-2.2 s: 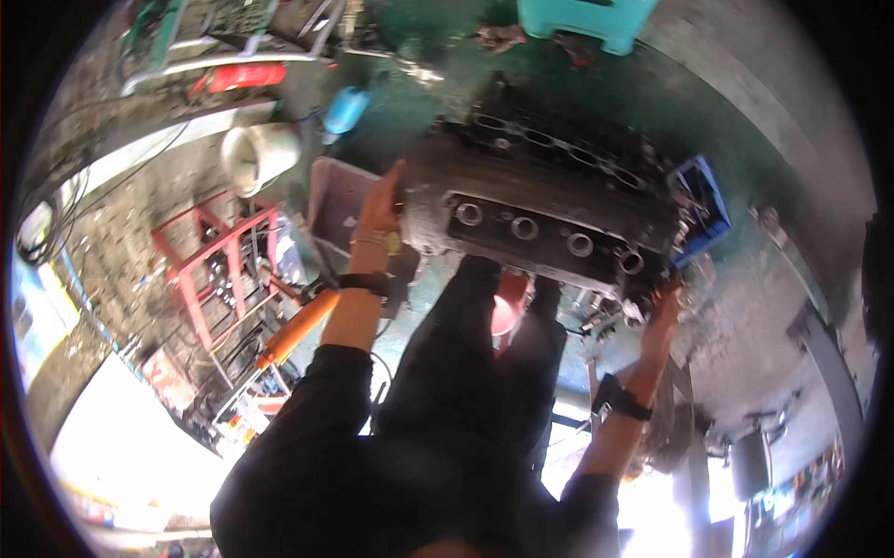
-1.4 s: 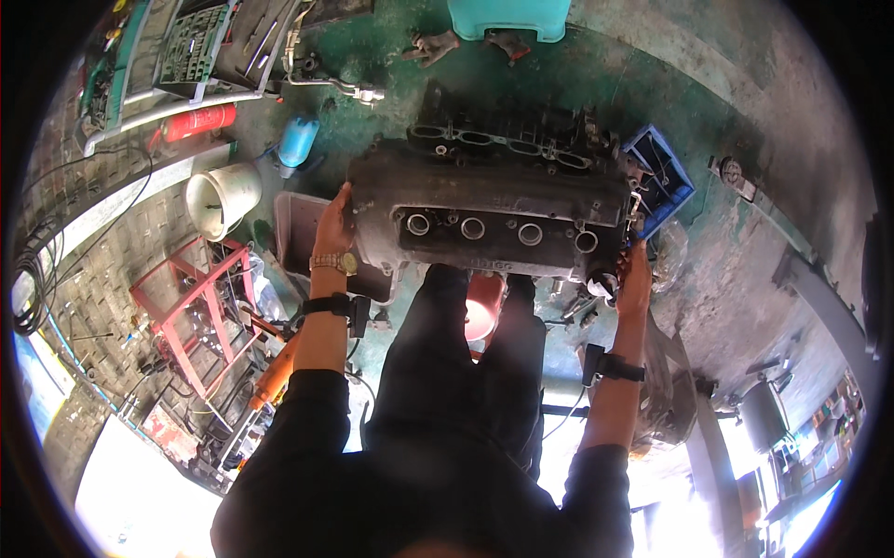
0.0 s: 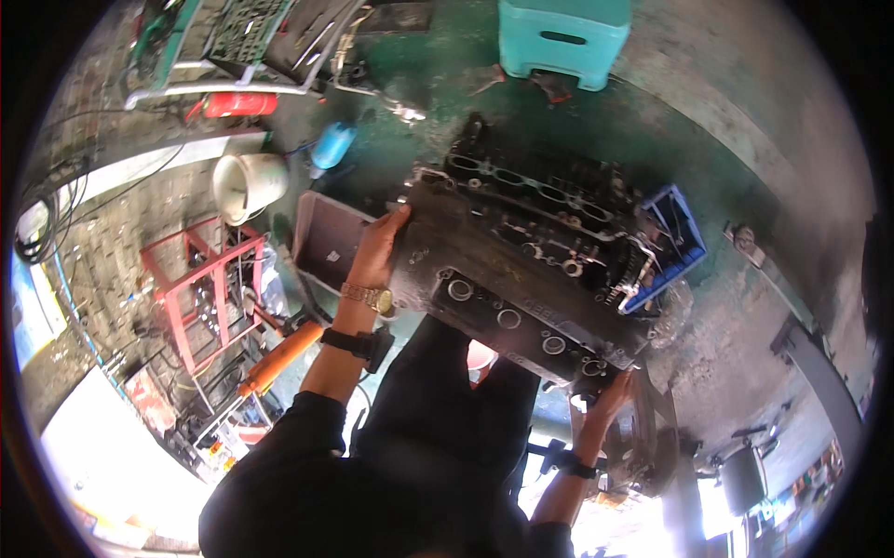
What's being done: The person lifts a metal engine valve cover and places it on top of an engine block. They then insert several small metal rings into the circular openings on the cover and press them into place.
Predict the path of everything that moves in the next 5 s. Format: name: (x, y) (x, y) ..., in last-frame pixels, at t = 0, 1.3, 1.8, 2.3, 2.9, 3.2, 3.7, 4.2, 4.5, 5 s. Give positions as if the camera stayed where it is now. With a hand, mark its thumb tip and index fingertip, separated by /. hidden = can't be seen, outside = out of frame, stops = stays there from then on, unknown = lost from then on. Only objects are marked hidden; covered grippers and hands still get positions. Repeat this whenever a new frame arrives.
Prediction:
dark metal engine valve cover: (514, 296) (579, 248) (566, 244) (583, 243) (594, 245) (600, 246) (603, 248) (597, 253) (597, 283) (521, 269)
left hand: (405, 207)/(423, 211) (651, 142)/(630, 134) (461, 295)/(456, 310) (474, 343)/(497, 347) (498, 341)/(519, 340) (502, 343)/(519, 342) (505, 342)/(523, 337) (502, 337)/(525, 332) (455, 301)/(478, 297) (401, 193)/(414, 189)
right hand: (632, 365)/(628, 361) (544, 369)/(538, 348) (529, 365)/(537, 350) (551, 371)/(541, 353) (550, 377)/(543, 360) (612, 400)/(613, 394) (689, 150)/(692, 145) (653, 129)/(664, 140) (740, 184)/(724, 194) (650, 342)/(653, 341)

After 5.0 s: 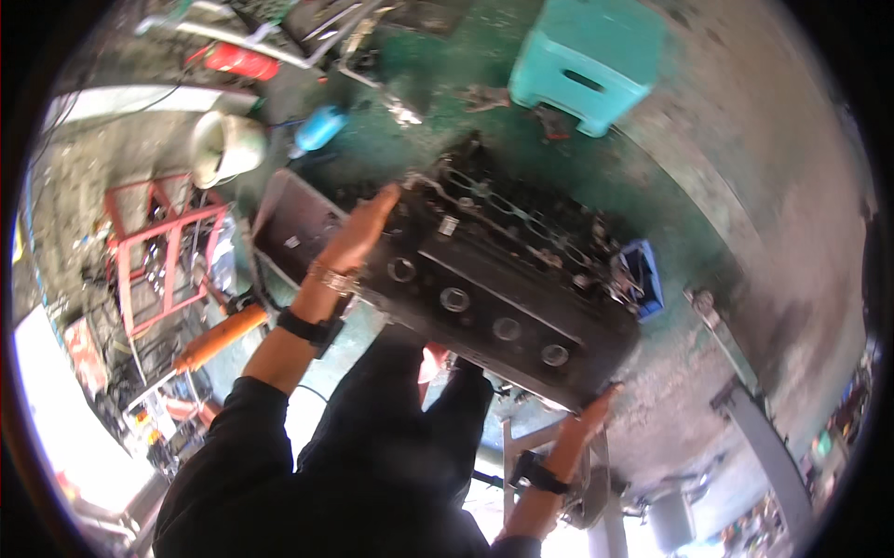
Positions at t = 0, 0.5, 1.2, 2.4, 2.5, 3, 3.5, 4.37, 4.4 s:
dark metal engine valve cover: (492, 296) (489, 279) (485, 279) (492, 287) (491, 289) (493, 290) (492, 288) (478, 288) (479, 289)
left hand: (391, 195)/(401, 194) (398, 161)/(411, 181) (392, 171)/(398, 177) (400, 192)/(407, 205) (400, 197)/(407, 211) (398, 196)/(406, 208) (398, 195)/(404, 197) (368, 189)/(382, 188) (369, 190)/(383, 189)
right hand: (603, 385)/(604, 384) (601, 369)/(583, 363) (597, 364)/(578, 365) (601, 372)/(591, 369) (604, 372)/(588, 370) (606, 371)/(588, 370) (600, 370)/(584, 369) (585, 364)/(570, 360) (584, 363)/(570, 360)

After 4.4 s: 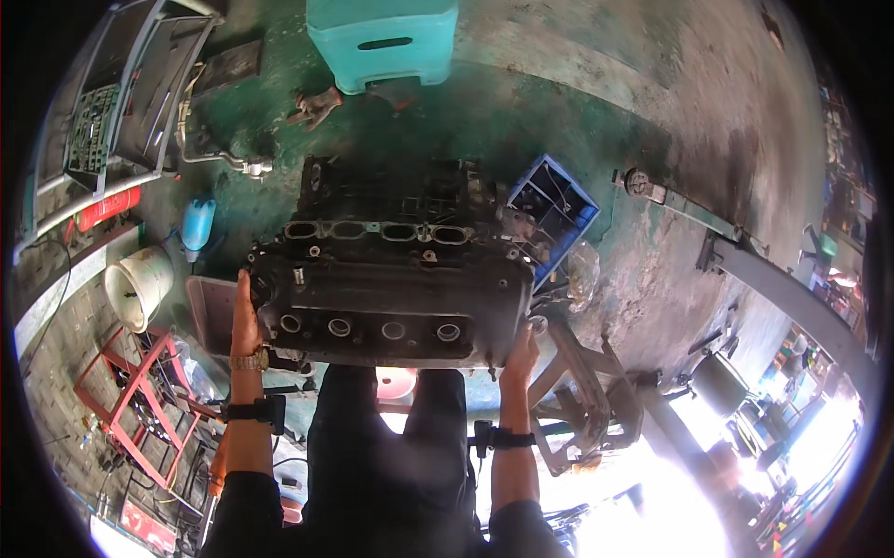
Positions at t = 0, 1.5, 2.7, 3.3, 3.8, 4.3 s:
dark metal engine valve cover: (384, 310) (388, 303) (387, 302) (372, 282) (358, 270) (357, 272)
left hand: (244, 278)/(259, 265) (259, 259)/(268, 270) (261, 258)/(268, 260) (239, 263)/(231, 248) (225, 232)/(230, 224) (228, 234)/(234, 226)
right hand: (528, 322)/(516, 321) (542, 276)/(535, 277) (540, 271)/(534, 280) (507, 269)/(499, 278) (500, 263)/(492, 268) (503, 267)/(498, 270)

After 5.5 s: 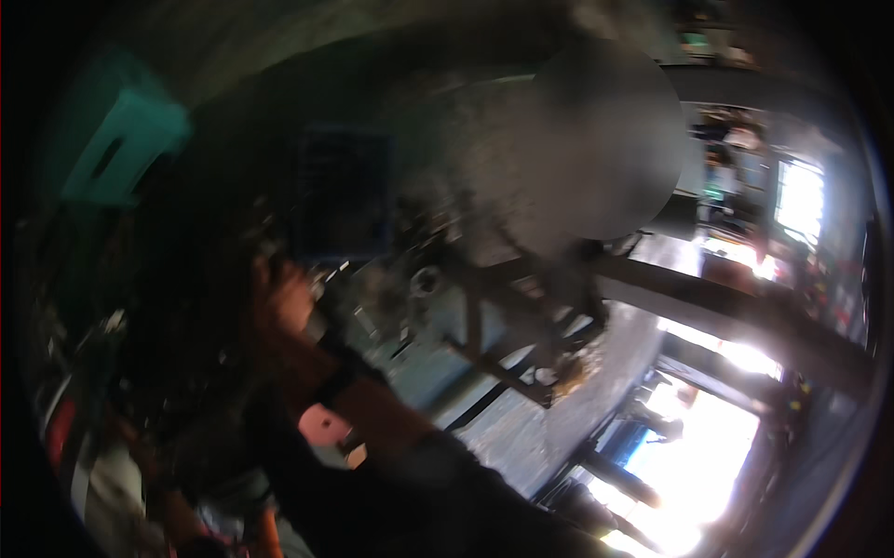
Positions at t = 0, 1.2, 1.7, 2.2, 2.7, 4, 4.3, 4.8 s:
dark metal engine valve cover: (196, 363) (224, 348) (199, 343) (192, 353) (192, 352) (196, 345) stops
left hand: (113, 404)/(115, 390) (98, 424)/(80, 412) (96, 399)/(79, 368) (143, 424)/(131, 399) (154, 419)/(141, 400) (147, 427)/(151, 411) (149, 420)/(145, 399) (156, 418)/(151, 404)
right hand: (259, 259)/(287, 260) (270, 301)/(284, 251) (255, 279)/(266, 238) (256, 262)/(263, 230) (266, 255)/(275, 227) (265, 244)/(278, 206) (337, 268)/(334, 233) (311, 319)/(320, 268)

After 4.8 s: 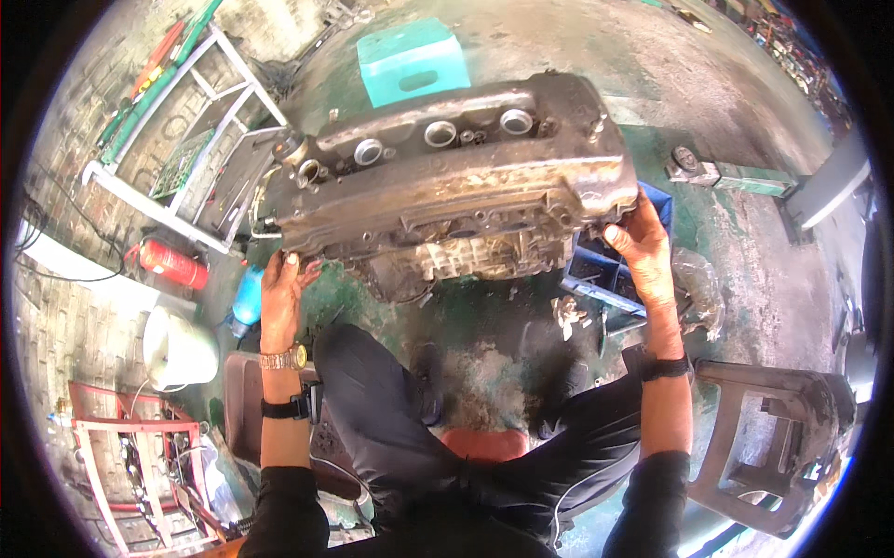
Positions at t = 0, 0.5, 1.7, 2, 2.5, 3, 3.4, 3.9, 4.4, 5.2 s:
dark metal engine valve cover: (447, 165) (442, 172) (422, 179) (430, 173) (432, 176) (451, 170) (453, 171) (461, 165) (475, 159) (477, 162)
left hand: (290, 255)/(299, 249) (298, 254)/(301, 250) (287, 271)/(297, 260) (292, 262)/(296, 251) (289, 264)/(290, 253) (276, 264)/(276, 257) (427, 259)/(446, 257) (452, 225)/(472, 223) (448, 223)/(466, 228) (402, 216)/(415, 205)
right hand: (604, 231)/(627, 181) (615, 230)/(633, 192) (638, 223)/(650, 196) (637, 223)/(651, 199) (626, 231)/(645, 201) (596, 239)/(621, 190) (591, 237)/(619, 190) (592, 235)/(620, 190) (593, 229)/(616, 187) (565, 239)/(618, 187)

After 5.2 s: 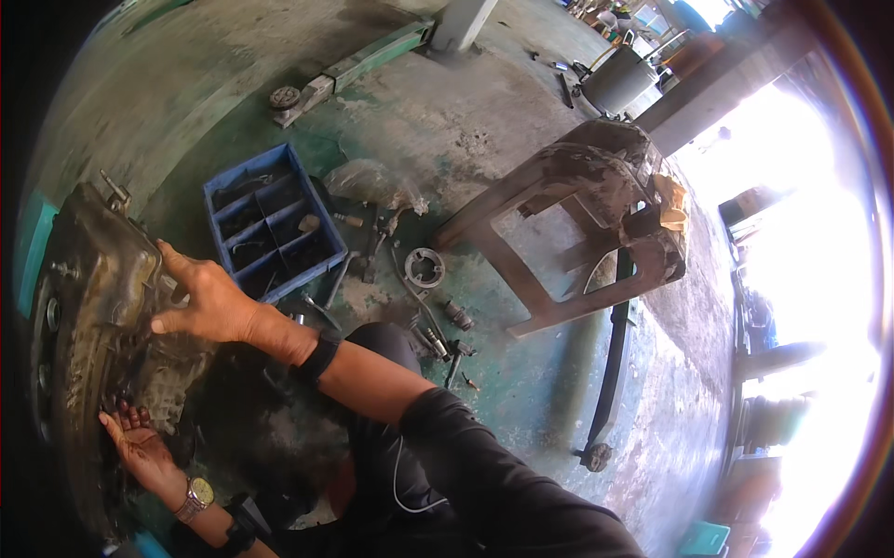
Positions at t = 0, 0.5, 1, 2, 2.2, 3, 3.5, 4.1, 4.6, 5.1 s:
dark metal engine valve cover: (87, 342) (85, 342) (83, 341) (85, 342) (84, 344) (87, 344) (79, 364) (80, 364) (89, 338) (104, 335)
left hand: (108, 424)/(107, 402) (106, 422)/(105, 398) (108, 422)/(108, 399) (114, 424)/(108, 400) (112, 423)/(109, 399) (109, 420)/(115, 402) (112, 415)/(125, 404) (114, 412)/(129, 399) (111, 431)/(125, 403) (108, 442)/(123, 413)
right hand: (164, 335)/(168, 235) (163, 334)/(167, 235) (163, 334)/(167, 235) (164, 332)/(167, 235) (162, 331)/(168, 235) (162, 328)/(169, 234) (171, 320)/(172, 234) (280, 180)/(291, 134) (345, 256)/(346, 248) (355, 305)/(358, 296)

